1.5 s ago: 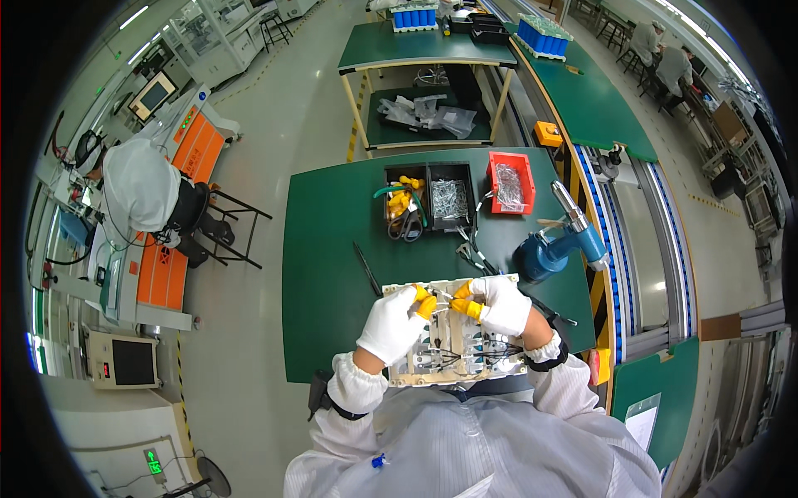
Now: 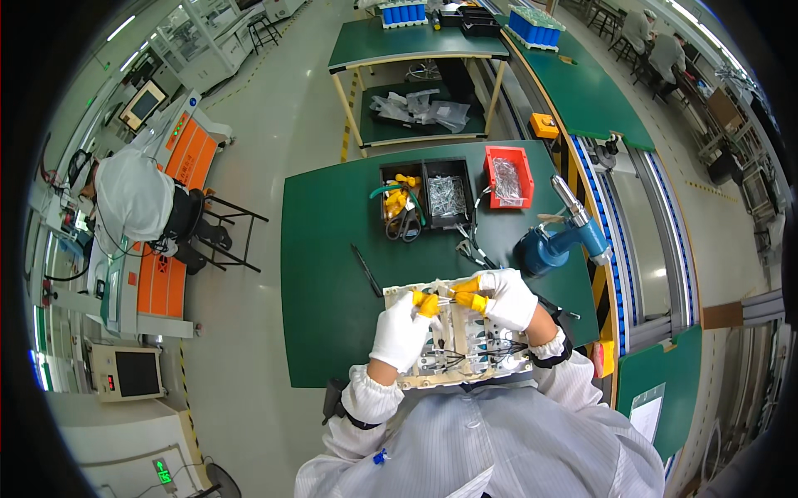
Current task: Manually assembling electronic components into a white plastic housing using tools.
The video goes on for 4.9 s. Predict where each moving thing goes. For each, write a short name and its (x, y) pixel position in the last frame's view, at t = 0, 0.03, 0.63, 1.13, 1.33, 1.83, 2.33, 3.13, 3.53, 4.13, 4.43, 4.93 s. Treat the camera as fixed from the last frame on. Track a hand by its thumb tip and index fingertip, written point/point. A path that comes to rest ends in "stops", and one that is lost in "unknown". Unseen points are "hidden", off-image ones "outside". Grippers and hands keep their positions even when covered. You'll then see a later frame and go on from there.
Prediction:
thin black wire with metal terminal: (446, 299) (447, 299) (447, 298) (447, 297) (448, 299) (449, 299) (443, 296) (448, 291) (457, 284) (454, 290) (445, 290) (457, 294)
left hand: (432, 307)/(425, 304) (432, 306)/(424, 303) (428, 306)/(427, 295) (430, 302)/(434, 295) (429, 300)/(437, 296) (446, 302)/(439, 293) (427, 304)/(422, 294) (432, 302)/(431, 290) (437, 296)/(440, 283) (439, 306)/(427, 282) (417, 314)/(418, 298) (434, 299)/(433, 293)

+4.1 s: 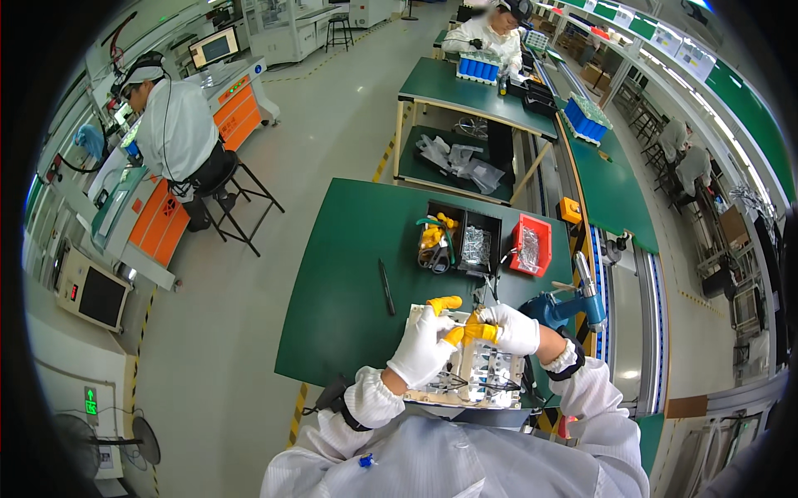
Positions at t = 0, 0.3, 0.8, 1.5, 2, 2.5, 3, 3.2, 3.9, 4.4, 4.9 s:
left hand: (457, 333)/(453, 309) (438, 334)/(447, 319) (457, 325)/(456, 321) (453, 329)/(449, 320) (459, 326)/(456, 317) (457, 332)/(456, 320) (438, 332)/(449, 320) (445, 332)/(452, 322) (454, 333)/(451, 323) (462, 343)/(459, 329) (455, 337)/(455, 332)
right hand: (470, 335)/(463, 336) (471, 331)/(464, 335) (473, 337)/(475, 330) (480, 326)/(475, 323) (481, 325)/(475, 322) (474, 337)/(467, 335) (472, 338)/(467, 340) (472, 338)/(470, 336) (475, 329)/(474, 318) (472, 342)/(481, 329) (475, 343)/(483, 331)

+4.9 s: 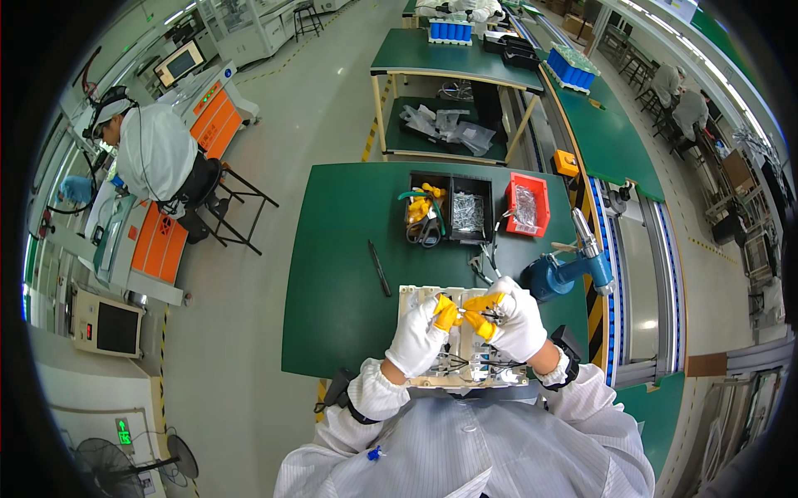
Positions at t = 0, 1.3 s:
right hand: (472, 319)/(480, 306) (469, 326)/(470, 322)

